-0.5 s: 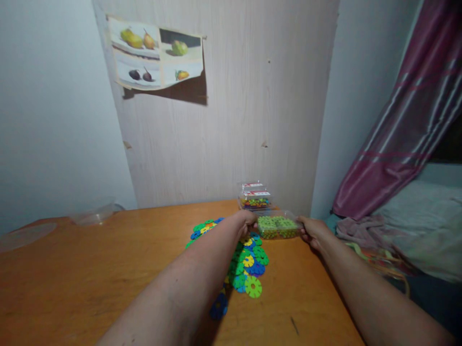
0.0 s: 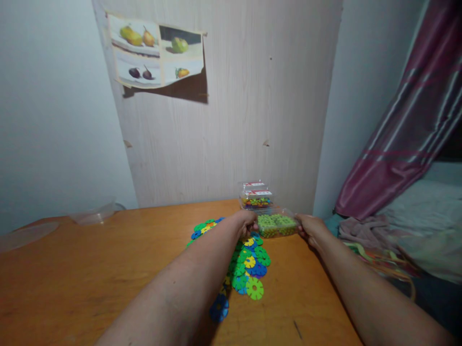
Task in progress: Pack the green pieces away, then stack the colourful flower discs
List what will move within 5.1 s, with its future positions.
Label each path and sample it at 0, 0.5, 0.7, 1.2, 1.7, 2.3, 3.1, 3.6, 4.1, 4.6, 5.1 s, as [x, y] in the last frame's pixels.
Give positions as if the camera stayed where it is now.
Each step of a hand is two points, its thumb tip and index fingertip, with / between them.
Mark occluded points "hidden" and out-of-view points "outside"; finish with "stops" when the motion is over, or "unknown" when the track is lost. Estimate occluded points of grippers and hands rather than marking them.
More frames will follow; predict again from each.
left hand: [266, 219]/[261, 222] [260, 213]/[257, 217] [255, 210]/[251, 214] [212, 217]/[210, 222] [155, 247]/[150, 255] [97, 274]/[100, 278] [84, 254]/[88, 254] [98, 231]/[94, 224] [96, 223]/[89, 208] [112, 230]/[111, 214] [138, 245]/[137, 241]
right hand: [293, 213]/[293, 215] [296, 212]/[296, 218] [300, 212]/[299, 218] [306, 210]/[302, 216] unknown

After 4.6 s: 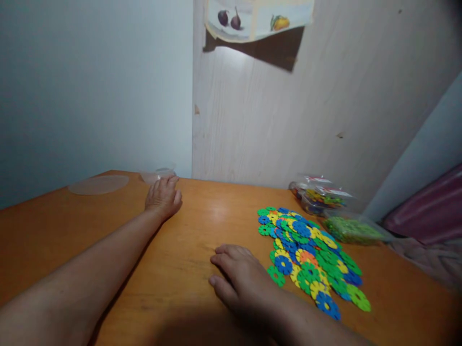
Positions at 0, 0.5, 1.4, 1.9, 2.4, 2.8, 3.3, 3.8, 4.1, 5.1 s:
blue flower disc: hidden hidden hidden [284, 233] [284, 233] [273, 235] [270, 235] [236, 257] stops
yellow flower disc: hidden hidden hidden hidden hidden hidden hidden hidden [267, 223] [258, 230]
left hand: [180, 193]/[179, 178] [211, 215]/[206, 209] [237, 231]/[238, 229] [243, 239]/[243, 239] [244, 241]/[244, 241] [244, 241]/[244, 241] [243, 240]/[244, 241] [233, 231]/[236, 231] [232, 231]/[234, 233] [243, 232]/[244, 230]
right hand: [213, 282]/[209, 264] [285, 214]/[287, 206] [279, 233]/[277, 217] [281, 236]/[280, 232] [275, 234]/[272, 225] [272, 238]/[267, 228] [268, 236]/[265, 226] [236, 268]/[233, 257] [261, 232]/[263, 226] [257, 231]/[253, 227]

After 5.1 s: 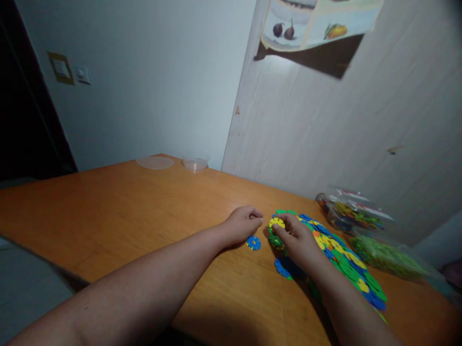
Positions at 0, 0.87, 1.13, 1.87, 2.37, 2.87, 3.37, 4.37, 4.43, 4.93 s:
yellow flower disc: [276, 226] [268, 228] [259, 233] [254, 242] [254, 242] [254, 242] [254, 242] hidden hidden hidden
left hand: [262, 222]/[263, 221] [262, 225]/[263, 225] [258, 232]/[259, 226] unknown
right hand: [275, 224]/[272, 221] [271, 223]/[268, 227] [258, 236]/[257, 230] [272, 228]/[271, 221] [265, 236]/[267, 234] [270, 235]/[274, 232] [310, 238]/[314, 246] [271, 238]/[267, 226] [271, 242]/[268, 226] [268, 242]/[263, 230]

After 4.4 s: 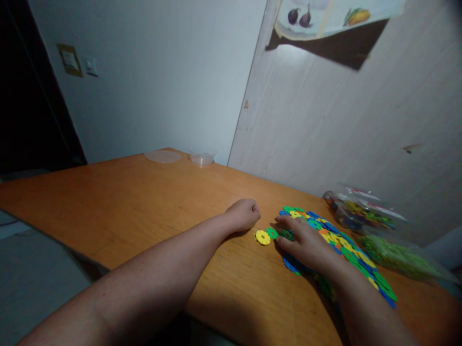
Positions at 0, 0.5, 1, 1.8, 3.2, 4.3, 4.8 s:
green flower disc: [271, 234] [274, 231] [282, 223] [270, 232] [264, 237] hidden hidden
blue flower disc: [291, 260] [291, 260] [291, 260] hidden [286, 255] [262, 235] [262, 234]
left hand: [255, 217]/[256, 219] [255, 216]/[256, 219] [264, 215]/[263, 218] [267, 212]/[265, 215] [262, 216]/[260, 220] [258, 230]/[260, 233] [257, 227]/[255, 232]
right hand: [280, 237]/[275, 221] [276, 237]/[271, 226] [280, 221]/[281, 221] [267, 238]/[269, 231] [292, 262]/[285, 256] [266, 245]/[263, 238] [312, 246]/[308, 238]

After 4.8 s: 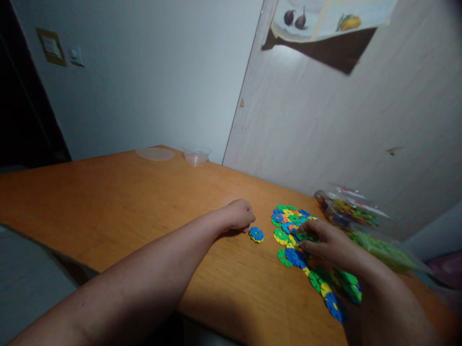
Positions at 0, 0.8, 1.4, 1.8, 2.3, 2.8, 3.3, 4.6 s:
pile of colourful flower discs: [307, 250] [307, 250] [307, 250] [307, 250] [308, 241] [287, 223] [266, 210] [267, 209]
left hand: [251, 225]/[250, 231] [251, 223]/[250, 229] [257, 219]/[257, 220] [269, 250]/[271, 242] [257, 235]/[257, 237] [244, 238]/[247, 240] [242, 238]/[250, 239] [251, 249]/[258, 253]
right hand: [304, 244]/[300, 236] [296, 236]/[293, 231] [315, 213]/[313, 213] [322, 251]/[323, 232] [300, 260]/[304, 234] [262, 229]/[270, 211] [245, 213]/[252, 200] [277, 208]/[277, 205]

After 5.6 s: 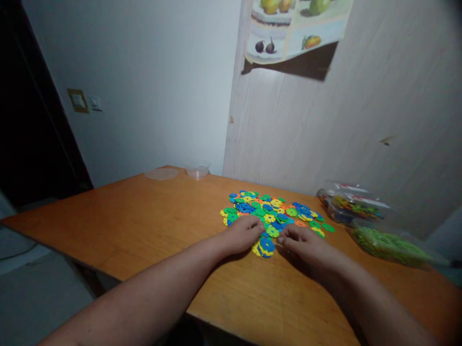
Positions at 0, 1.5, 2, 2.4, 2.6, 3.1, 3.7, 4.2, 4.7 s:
yellow flower disc: hidden [295, 231] [295, 231] [295, 231] [294, 234] [277, 235] [261, 248] stops
purple flower disc: [289, 240] [289, 240] [289, 240] [289, 240] [289, 240] [289, 240] [289, 240] [288, 244] [271, 241]
left hand: [265, 231]/[260, 238] [253, 260]/[253, 249] [247, 251]/[253, 244] [243, 243]/[248, 241] [244, 243]/[249, 242] stops

